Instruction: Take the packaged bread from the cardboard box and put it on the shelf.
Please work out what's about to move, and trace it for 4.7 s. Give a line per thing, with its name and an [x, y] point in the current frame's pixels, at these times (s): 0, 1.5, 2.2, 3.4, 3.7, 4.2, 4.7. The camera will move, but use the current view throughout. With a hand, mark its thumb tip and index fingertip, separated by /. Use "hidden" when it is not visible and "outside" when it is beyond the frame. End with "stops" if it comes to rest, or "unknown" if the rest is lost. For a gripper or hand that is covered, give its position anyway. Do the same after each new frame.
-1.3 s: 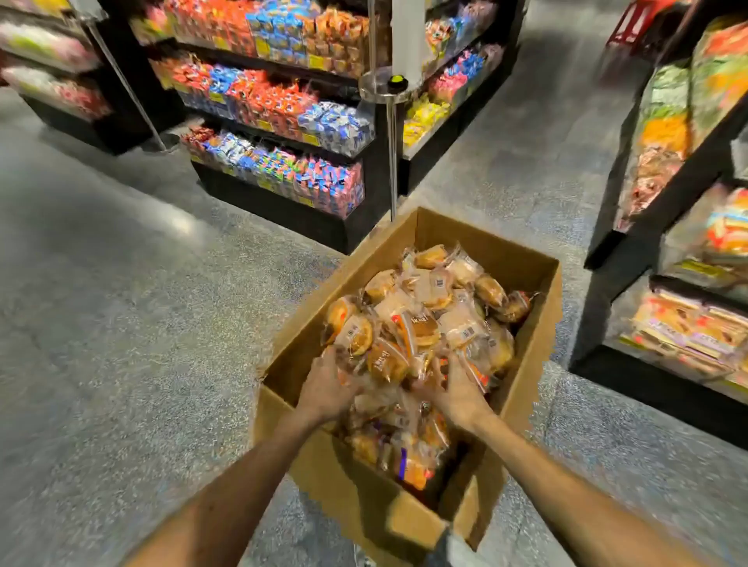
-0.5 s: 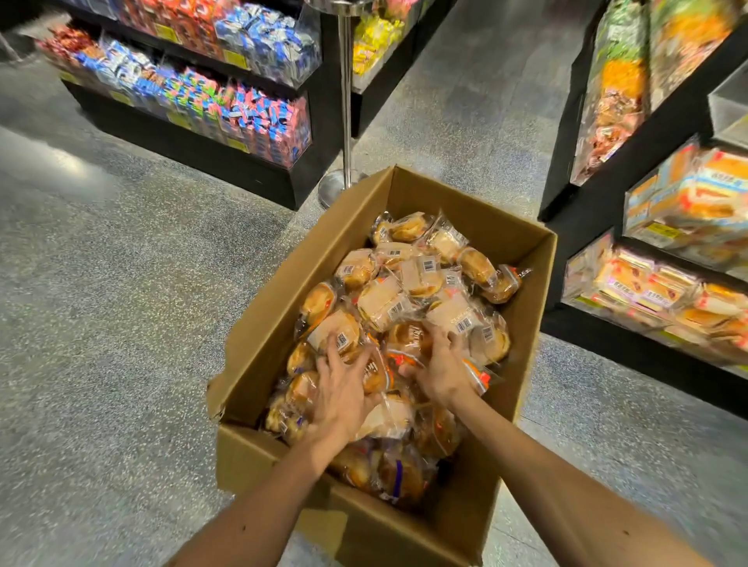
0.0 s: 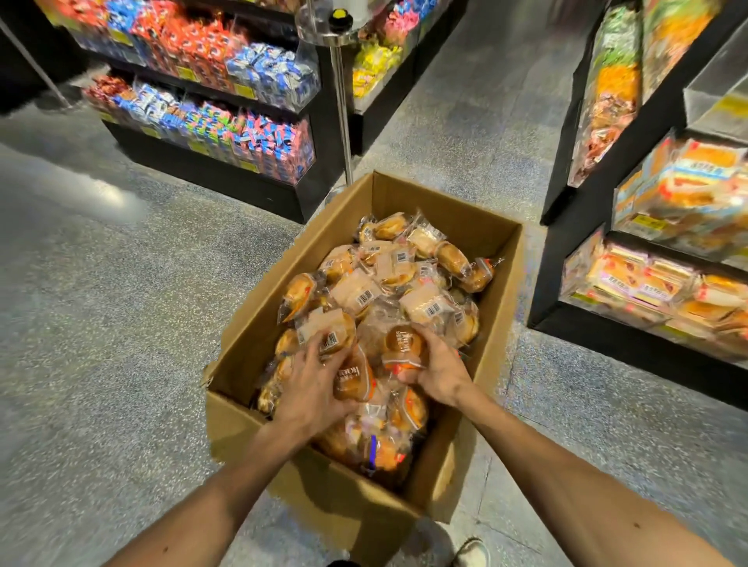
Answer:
packaged round bun: [403, 350] outside outside outside outside outside outside
packaged round bun: [353, 376] outside outside outside outside outside outside
packaged round bun: [327, 331] outside outside outside outside outside outside
left hand: [363, 402]/[348, 340] outside outside outside outside outside outside
right hand: [394, 381]/[410, 325] outside outside outside outside outside outside

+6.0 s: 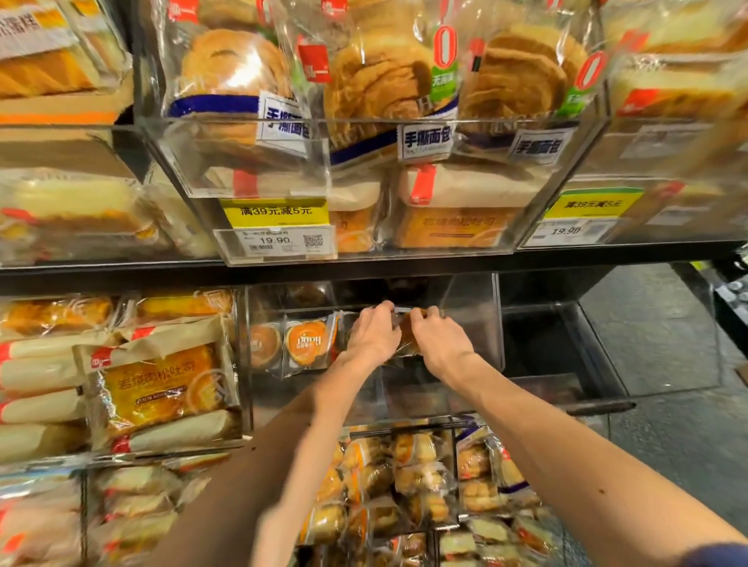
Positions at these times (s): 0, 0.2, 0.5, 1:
packaged round bun: [406, 333] [406, 334] [410, 334] [408, 436]
left hand: [393, 327]/[391, 310] [394, 326]/[397, 323] [393, 323]/[394, 321] [82, 515]/[81, 497]
right hand: [431, 342]/[419, 309] [428, 341]/[417, 314] [413, 341]/[415, 309] [137, 538]/[149, 456]

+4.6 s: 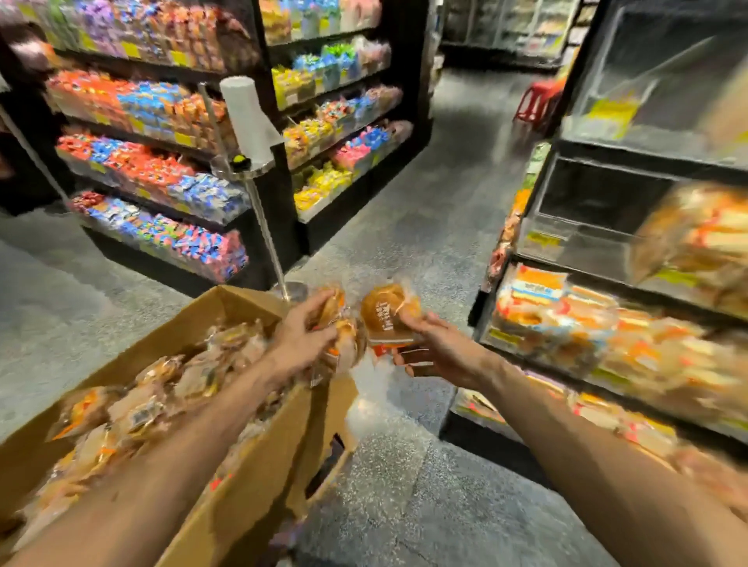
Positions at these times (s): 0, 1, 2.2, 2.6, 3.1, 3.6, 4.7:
packaged round bun: [389, 316] outside outside outside hidden hidden outside
packaged round bun: [330, 306] outside outside outside outside outside outside
packaged round bun: [342, 345] outside outside outside outside outside outside
left hand: [338, 332]/[338, 291] outside outside outside outside outside outside
right hand: [398, 314]/[393, 331] outside outside outside outside outside outside

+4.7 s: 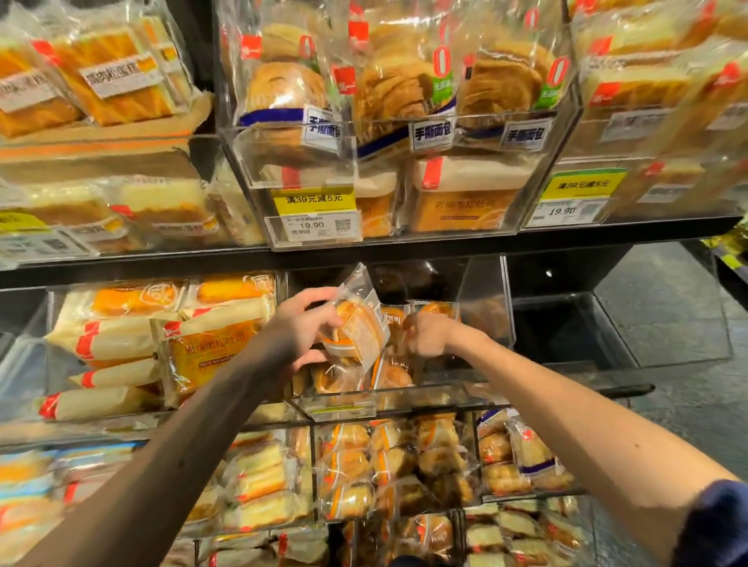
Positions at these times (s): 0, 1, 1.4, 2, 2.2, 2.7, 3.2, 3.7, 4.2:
packaged round bun: [354, 327] [446, 348] [440, 365] [459, 383] [459, 383] hidden hidden hidden hidden
left hand: [340, 322]/[345, 294] [433, 353]/[428, 319] [424, 360]/[430, 331] [397, 339]/[392, 338] [314, 373]/[315, 383] unknown
right hand: [387, 344]/[400, 343] [449, 353]/[454, 315] [448, 362]/[453, 345] [437, 339]/[441, 323] [358, 377]/[360, 349] unknown

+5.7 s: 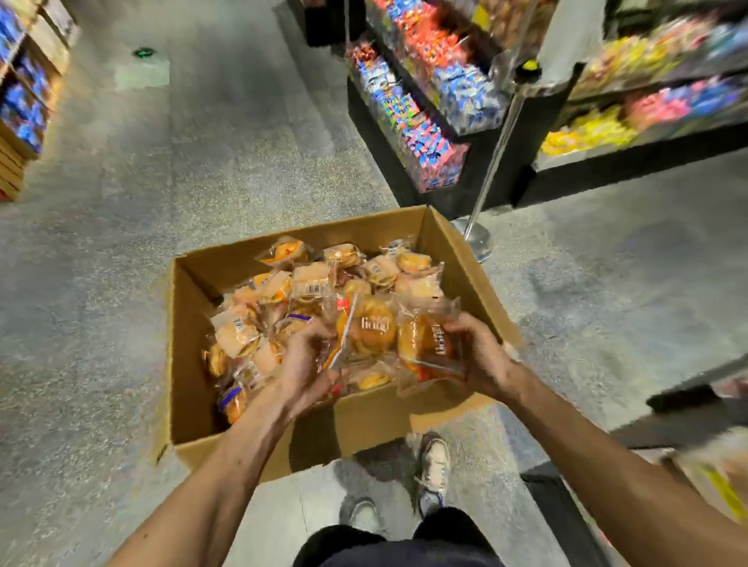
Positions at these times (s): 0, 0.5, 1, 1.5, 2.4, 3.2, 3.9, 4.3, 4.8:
packaged round bun: [368, 325] outside hidden hidden hidden outside hidden hidden hidden
packaged round bun: [427, 341] outside hidden hidden hidden hidden hidden hidden outside
left hand: [338, 334]/[355, 326] outside/[685, 474] unknown
right hand: [443, 327]/[417, 318] outside unknown

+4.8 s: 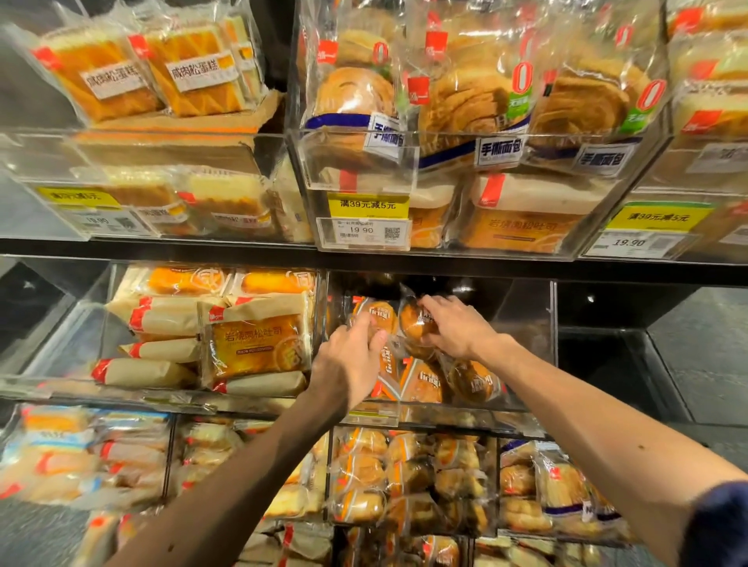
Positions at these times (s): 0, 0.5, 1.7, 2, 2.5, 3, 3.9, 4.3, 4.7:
packaged round bun: [418, 321] [423, 324] [474, 326] [466, 330] [466, 327] [406, 334] hidden hidden hidden
packaged round bun: [382, 360] [395, 338] [434, 343] [440, 337] [432, 340] hidden hidden hidden hidden
left hand: [382, 329]/[373, 319] [394, 306]/[388, 295] [466, 287]/[436, 287] [444, 309]/[444, 290] [439, 325]/[449, 320] [372, 301]/[369, 294] outside outside outside
right hand: [421, 338]/[418, 300] [437, 340]/[448, 305] [462, 351]/[475, 306] [468, 342]/[480, 306] [460, 346]/[475, 313] [378, 340]/[394, 301] outside outside outside

